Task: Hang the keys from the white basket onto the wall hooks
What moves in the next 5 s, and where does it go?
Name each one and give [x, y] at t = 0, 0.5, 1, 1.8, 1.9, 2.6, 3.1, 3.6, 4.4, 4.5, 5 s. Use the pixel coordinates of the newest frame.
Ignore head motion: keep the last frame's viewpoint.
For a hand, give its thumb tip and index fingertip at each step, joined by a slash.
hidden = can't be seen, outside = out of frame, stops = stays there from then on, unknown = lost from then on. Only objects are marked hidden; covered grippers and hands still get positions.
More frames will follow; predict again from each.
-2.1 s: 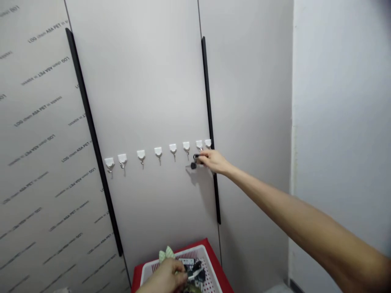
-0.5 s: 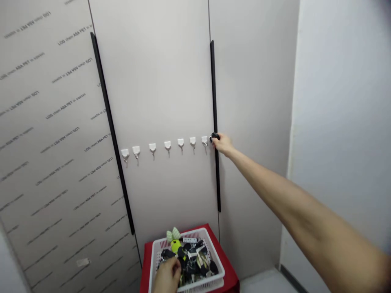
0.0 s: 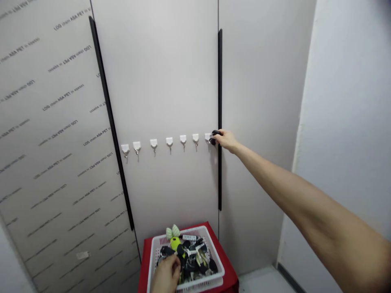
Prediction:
keychain with lime-green tag and pale bow: [175, 240] [175, 240] [175, 240] [172, 239] [173, 236] [176, 242] [179, 254] [178, 251] [147, 216] [145, 213] [131, 193]
left hand: [177, 265]/[180, 267] [174, 241]/[174, 249] [163, 178]/[169, 197] [166, 253]/[170, 243] [163, 254]/[167, 235] [165, 225]/[172, 228] [171, 226]/[169, 222] [166, 244]/[168, 240] [136, 179]/[135, 176] [132, 173]/[131, 170] [123, 152]/[123, 150]
right hand: [215, 138]/[213, 139] [192, 230]/[193, 232] [186, 174]/[186, 194] [173, 235]/[174, 235] [173, 226]/[175, 228] [176, 228]/[178, 227] [173, 234]/[171, 236] [175, 224]/[175, 227] [143, 187]/[138, 194] [139, 182]/[134, 188] [129, 164]/[127, 168]

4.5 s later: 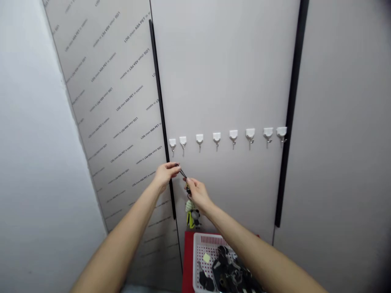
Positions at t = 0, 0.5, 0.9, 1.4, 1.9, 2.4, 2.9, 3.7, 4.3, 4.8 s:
keychain with lime-green tag and pale bow: [191, 209] [177, 187] [181, 191] [179, 191] stops
black car key fob with leather strap: hidden hidden hidden hidden [223, 266] [222, 272] [211, 252] [200, 202] [189, 184] [188, 183]
left hand: [182, 168]/[179, 164] [173, 147]/[172, 145] [173, 150]/[174, 149] [182, 195]/[181, 188] [223, 270]/[221, 256] [220, 253]/[217, 256] [213, 226]/[208, 230] [201, 185]/[200, 183] [189, 163]/[188, 162] [203, 212]/[203, 202]
right hand: [187, 178]/[182, 182] [177, 158]/[175, 162] unknown

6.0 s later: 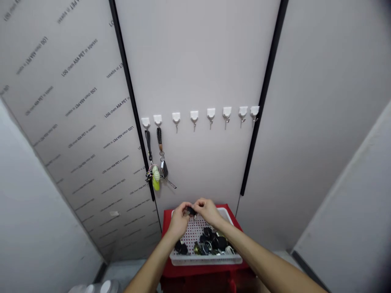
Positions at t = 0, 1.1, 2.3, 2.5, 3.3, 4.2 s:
small bunch of black-headed keys: [191, 212] [172, 135] [177, 139] stops
key bunch with brass ornament: hidden hidden [205, 241] [204, 239] [191, 219] [188, 171]
left hand: [187, 216]/[192, 206] [171, 140]/[171, 137] [200, 246]/[204, 236] [195, 242]/[203, 235] [192, 206]/[191, 198] [196, 173]/[194, 166]
right hand: [193, 204]/[195, 212] [176, 125]/[176, 126] [214, 241]/[210, 243] [210, 246]/[206, 239] [195, 206]/[196, 212] [191, 150]/[192, 154]

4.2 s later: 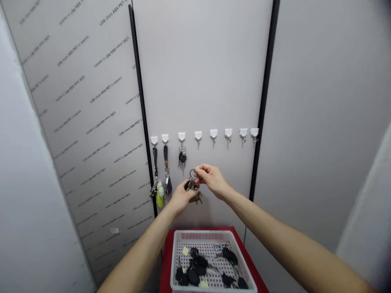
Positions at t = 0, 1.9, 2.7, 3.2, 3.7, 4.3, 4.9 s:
key bunch with brass ornament: [192, 188] [202, 162] stops
black-headed keys with metal clip: [229, 256] [212, 251] [203, 231] [213, 236] [213, 199] [215, 149] [217, 148]
right hand: [195, 168]/[196, 172] [209, 238]/[207, 244] [208, 229]/[205, 230] [212, 237]/[212, 240] [213, 193]/[214, 198] [216, 140]/[218, 140] [217, 140]/[216, 141]

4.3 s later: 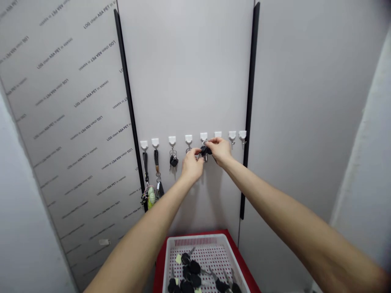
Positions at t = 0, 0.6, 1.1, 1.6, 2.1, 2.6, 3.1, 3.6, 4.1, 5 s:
black-headed keys with metal clip: [204, 152] [206, 151] [207, 155] [202, 179] [205, 161] stops
bunch of black-headed keys: [227, 286] [227, 286] [227, 286] [227, 286] [227, 286] [227, 286] [219, 277] [211, 248] [213, 217] [213, 211]
left hand: [202, 159]/[202, 152] [205, 161]/[207, 149] [199, 159]/[199, 156] [199, 159]/[203, 155] [206, 172]/[206, 165] [204, 249]/[204, 238] [214, 289]/[214, 269] [209, 243]/[208, 245] [202, 215]/[202, 215] [213, 201]/[214, 205]
right hand: [206, 143]/[207, 143] [207, 144]/[206, 144] [213, 145]/[212, 145] [203, 164]/[202, 168] [206, 149]/[206, 151] [218, 230]/[212, 226] [225, 278]/[223, 277] [217, 236]/[213, 234] [217, 218]/[213, 214] [217, 204]/[214, 207]

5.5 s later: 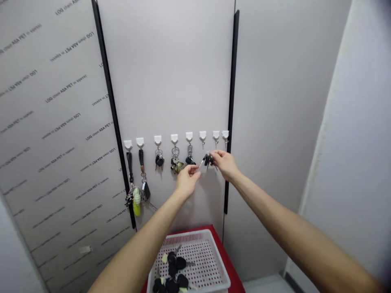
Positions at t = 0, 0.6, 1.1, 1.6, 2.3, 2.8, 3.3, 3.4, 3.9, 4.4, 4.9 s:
bunch of black-headed keys: [208, 160] [203, 152] stops
bunch of black-headed keys: [176, 261] [176, 261] [178, 268] [183, 241] [191, 221] [192, 214] [217, 173] [220, 159] [217, 153] stops
bunch of black-headed keys: [177, 283] [177, 283] [177, 283] [177, 283] [177, 283] [177, 283] [177, 283] [177, 283] [177, 283] [178, 279] [185, 281]
left hand: [199, 174]/[200, 171] [183, 219]/[184, 214] [173, 278]/[177, 271] [182, 251]/[186, 246] [192, 216]/[189, 217] [195, 208]/[191, 210] [196, 196]/[195, 192] [199, 194]/[199, 191] [189, 213]/[189, 209] [169, 281]/[175, 277] [182, 278]/[184, 277]
right hand: [210, 154]/[210, 159] [212, 156]/[210, 155] [187, 273]/[182, 264] [188, 239]/[186, 242] [195, 224]/[195, 223] [196, 218]/[196, 218] [215, 164]/[214, 167] [220, 151]/[219, 153] [221, 147]/[219, 147] [187, 282]/[181, 272] [192, 271]/[185, 272]

